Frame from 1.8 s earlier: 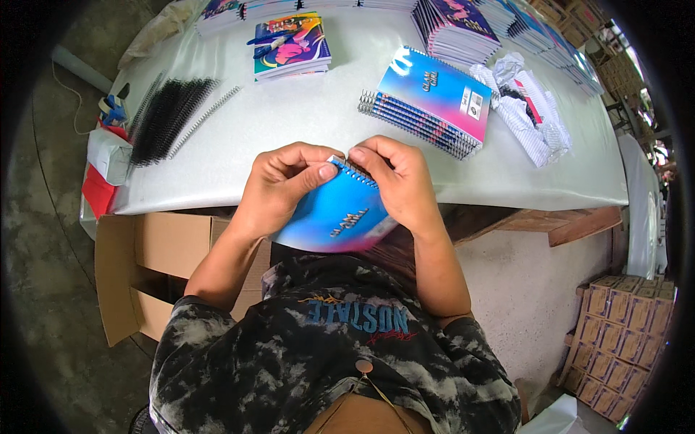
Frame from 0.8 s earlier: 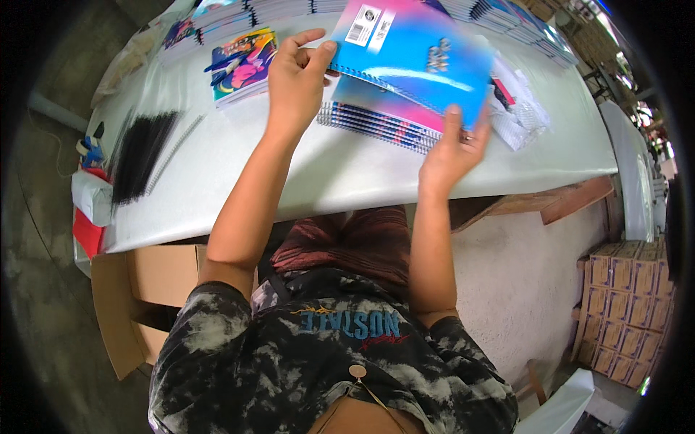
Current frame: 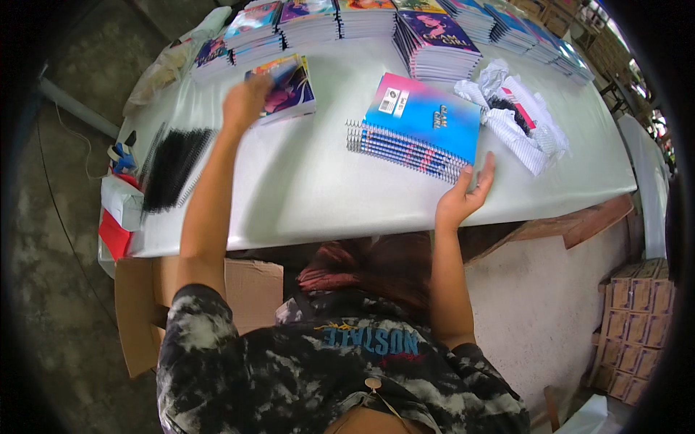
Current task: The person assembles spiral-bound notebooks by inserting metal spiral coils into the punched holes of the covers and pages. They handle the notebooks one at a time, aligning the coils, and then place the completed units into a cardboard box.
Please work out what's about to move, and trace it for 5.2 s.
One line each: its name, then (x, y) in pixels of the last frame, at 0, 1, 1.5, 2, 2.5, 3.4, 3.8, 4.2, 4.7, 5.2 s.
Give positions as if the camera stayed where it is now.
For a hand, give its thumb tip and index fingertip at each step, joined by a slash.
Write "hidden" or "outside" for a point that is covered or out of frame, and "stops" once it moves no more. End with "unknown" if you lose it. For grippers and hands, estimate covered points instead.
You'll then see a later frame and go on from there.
Glam Girl notebook with blue back: (282, 87) (345, 190) (351, 171) (356, 164) (355, 166) (355, 175) (349, 179) (347, 185) (332, 199) (327, 215)
black metal spiral coil: (195, 168) (195, 168) (200, 159) (222, 183) hidden hidden hidden hidden (229, 166) (237, 157)
left hand: (265, 84)/(265, 81) (306, 199)/(302, 179) (195, 181)/(193, 175) (248, 144)/(265, 145) (287, 132)/(289, 148) (286, 146)/(287, 126) (284, 143)/(286, 125) (281, 162)/(293, 125) (316, 231)/(281, 166) (318, 229)/(279, 167)
right hand: (470, 167)/(492, 158) (381, 197)/(382, 176) (399, 180)/(398, 158) (402, 174)/(402, 152) (401, 178)/(398, 159) (389, 188)/(385, 170) (383, 194)/(377, 173) (385, 197)/(377, 176) (363, 213)/(359, 191) (359, 220)/(349, 205)

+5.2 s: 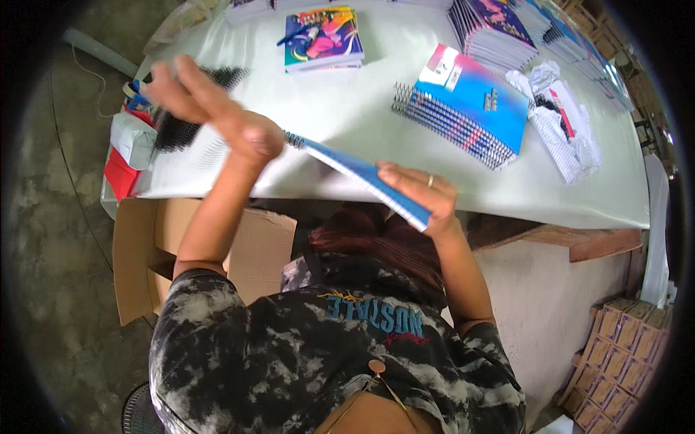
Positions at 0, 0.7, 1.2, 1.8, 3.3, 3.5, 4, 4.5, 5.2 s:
Glam Girl notebook with blue back: (364, 179) (383, 167) (373, 177) (375, 181) (365, 157) (354, 132) (363, 168) (448, 192) (389, 232)
black metal spiral coil: (277, 92) (277, 87) hidden hidden (325, 115) (340, 113) (330, 137) (421, 143) hidden
left hand: (343, 193)/(310, 120) (362, 208)/(330, 129) (364, 178)/(328, 108) (371, 187)/(327, 92) (390, 248)/(399, 171) (385, 251)/(392, 179) (369, 202)/(393, 142) (301, 197)/(311, 154) (385, 202)/(389, 194)
right hand: (393, 190)/(384, 172) (399, 186)/(401, 162) (392, 184)/(391, 162) (395, 181)/(390, 160) (381, 173)/(376, 143) (382, 168)/(386, 136) (369, 177)/(364, 146) (336, 248)/(327, 193) (395, 214)/(404, 195)

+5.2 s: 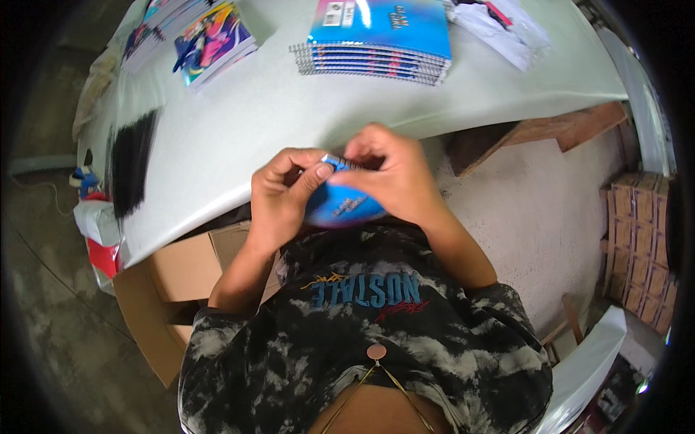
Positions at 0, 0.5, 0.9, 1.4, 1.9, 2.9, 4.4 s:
Glam Girl notebook with blue back: (342, 197) (342, 200) (344, 202) (334, 206) (380, 126) (375, 17) (374, 16)
black metal spiral coil: hidden hidden (387, 176) (384, 182) (424, 94) outside outside
left hand: (325, 169)/(325, 159) (333, 176)/(333, 166) (334, 170)/(341, 159) (328, 180)/(330, 164) (340, 110)/(330, 89) (233, 55)/(219, 38) (217, 56)/(226, 43)
right hand: (341, 177)/(344, 153) (340, 185)/(347, 171) (345, 180)/(348, 161) (340, 186)/(343, 166) (443, 91)/(453, 65) (434, 43)/(460, 38) (452, 52)/(469, 45)

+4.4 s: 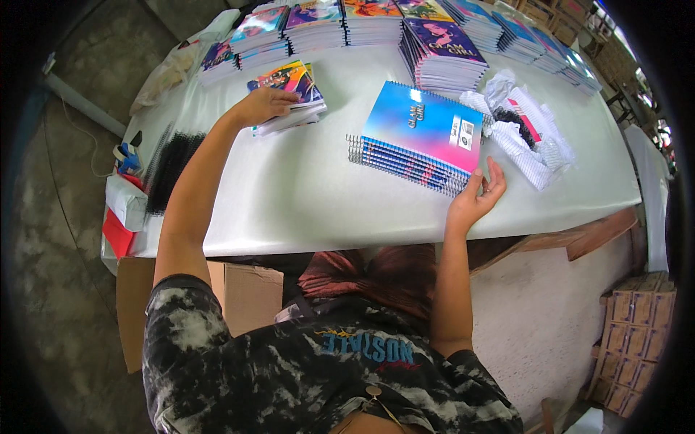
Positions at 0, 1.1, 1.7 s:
colorful unbound Glam Girl notebook: (286, 90) (258, 86) (282, 61)
blue-handled pliers: hidden (252, 96) (268, 97)
left hand: (285, 112)/(295, 101) (279, 102)/(279, 94) (269, 105)/(270, 94)
right hand: (479, 170)/(495, 164) (308, 96)/(316, 92) (324, 56)/(328, 52)

